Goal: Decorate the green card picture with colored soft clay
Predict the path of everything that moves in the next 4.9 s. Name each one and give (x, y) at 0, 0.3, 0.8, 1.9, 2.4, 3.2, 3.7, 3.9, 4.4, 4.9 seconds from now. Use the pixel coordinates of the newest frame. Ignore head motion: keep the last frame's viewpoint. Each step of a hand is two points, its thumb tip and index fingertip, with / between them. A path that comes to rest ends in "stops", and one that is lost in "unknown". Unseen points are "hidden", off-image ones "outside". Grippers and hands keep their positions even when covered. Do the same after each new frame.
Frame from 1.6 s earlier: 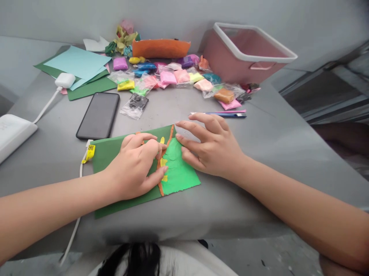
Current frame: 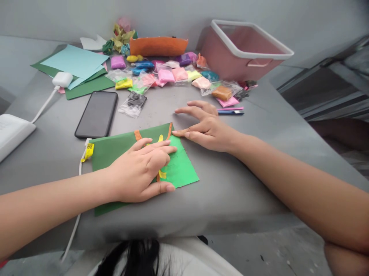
green card with clay picture: (143, 167) (143, 168) (137, 173) (139, 174) (143, 169) (142, 170) (142, 169) (142, 169) (143, 169) (133, 160)
left hand: (173, 188)/(166, 171) (172, 187)/(166, 171) (169, 191)/(159, 176) (162, 174)/(154, 165) (161, 169)/(155, 161) (158, 165)/(155, 161) (159, 164)/(157, 160) (159, 165)/(156, 160) (159, 165)/(156, 160) (149, 161)/(151, 158)
right hand: (185, 132)/(173, 135) (185, 131)/(173, 133) (187, 133)/(174, 132) (185, 142)/(180, 143) (183, 152)/(179, 157) (178, 161)/(176, 163) (176, 164)/(176, 166) (181, 156)/(179, 162) (186, 152)/(179, 156) (189, 138)/(183, 138)

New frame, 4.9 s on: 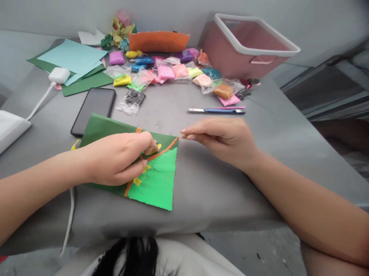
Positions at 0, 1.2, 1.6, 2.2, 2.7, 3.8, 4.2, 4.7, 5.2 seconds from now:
green card with clay picture: (130, 159) (135, 150) (135, 158) (135, 156) (135, 158) (135, 158) (135, 158) (135, 158) (132, 157)
green clay lump: hidden (92, 89) (49, 59) hidden hidden hidden hidden hidden hidden
left hand: (146, 161)/(148, 158) (118, 116)/(100, 94) (107, 84)/(82, 57) (153, 173)/(138, 156) (165, 147)/(168, 135) (171, 143)/(159, 141) (172, 148)/(170, 148) (179, 166)/(169, 149) (152, 137)/(155, 138)
right hand: (187, 138)/(180, 137) (181, 144)/(176, 145) (177, 143)/(175, 144) (177, 140)/(181, 143) (176, 147)/(170, 150) (172, 162)/(170, 162) (173, 155)/(170, 158) (173, 164)/(170, 163) (186, 128)/(185, 127)

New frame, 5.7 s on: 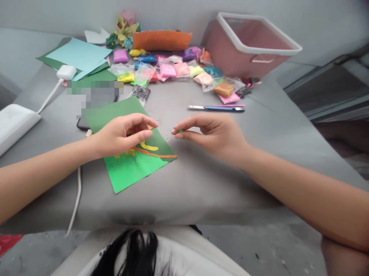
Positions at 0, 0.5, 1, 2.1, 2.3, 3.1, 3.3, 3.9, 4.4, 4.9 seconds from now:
left hand: (153, 134)/(156, 127) (160, 114)/(154, 130) unknown
right hand: (174, 136)/(175, 133) (177, 140)/(178, 143) (181, 140)/(186, 152) (183, 141)/(173, 145) (176, 144)/(169, 146) (176, 145)/(168, 149) (179, 144)/(169, 147) (181, 142)/(175, 141) (186, 142)/(179, 143) (189, 146)/(179, 147)

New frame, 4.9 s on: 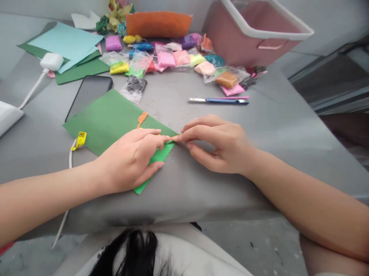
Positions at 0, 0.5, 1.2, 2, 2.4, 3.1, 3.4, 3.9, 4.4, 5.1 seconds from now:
left hand: (159, 162)/(164, 151) (160, 163)/(162, 149) (158, 162)/(161, 146) (159, 162)/(166, 144) (158, 162)/(162, 150) (158, 163)/(161, 150) (159, 163)/(162, 150) (159, 162)/(162, 148) (158, 162)/(161, 147) (159, 162)/(163, 143)
right hand: (189, 143)/(178, 145) (186, 149)/(172, 147) (191, 147)/(178, 147) (192, 143)/(176, 145) (192, 140)/(179, 145) (195, 141)/(182, 144) (192, 142)/(179, 146) (190, 145)/(175, 148) (189, 148)/(170, 146) (184, 163)/(173, 164)

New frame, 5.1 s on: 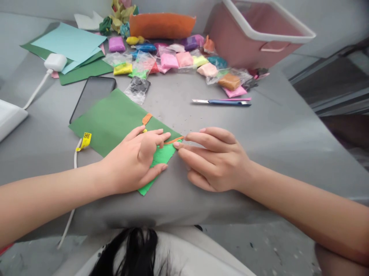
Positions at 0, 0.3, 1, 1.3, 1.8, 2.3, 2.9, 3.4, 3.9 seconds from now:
green card with clay picture: (126, 137) (126, 137) (126, 137) (125, 137) (119, 132) (116, 129) (116, 129) (126, 134) (139, 143)
left hand: (163, 163)/(168, 145) (163, 163)/(169, 144) (163, 163)/(167, 144) (162, 162)/(162, 145) (157, 155)/(156, 134) (154, 153)/(152, 129) (154, 154)/(152, 129) (155, 163)/(156, 143) (154, 139)/(151, 137)
right hand: (188, 164)/(177, 165) (192, 159)/(181, 160) (198, 153)/(182, 153) (210, 130)/(195, 129) (203, 135)/(190, 139) (201, 149)/(188, 149) (192, 155)/(180, 156) (190, 149)/(185, 152) (197, 132)/(194, 127)

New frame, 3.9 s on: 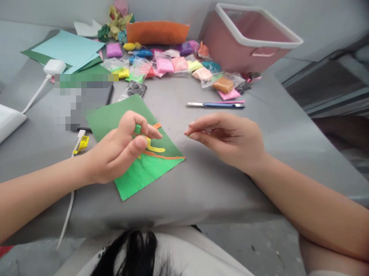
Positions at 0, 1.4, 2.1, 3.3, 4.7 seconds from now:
green card with clay picture: (134, 146) (142, 152) (142, 152) (142, 152) (144, 147)
green clay lump: (138, 129) hidden hidden (129, 108) (150, 139)
small green clay scrap: hidden (167, 138) (202, 108) (183, 119) (204, 108)
left hand: (149, 142)/(145, 139) (165, 142)/(160, 126) (161, 127)/(155, 126) (132, 81)/(131, 120) (161, 172)/(155, 143)
right hand: (190, 135)/(188, 130) (164, 141)/(157, 140) (203, 101)/(200, 103) (177, 125)/(178, 119) (200, 90)/(204, 124)

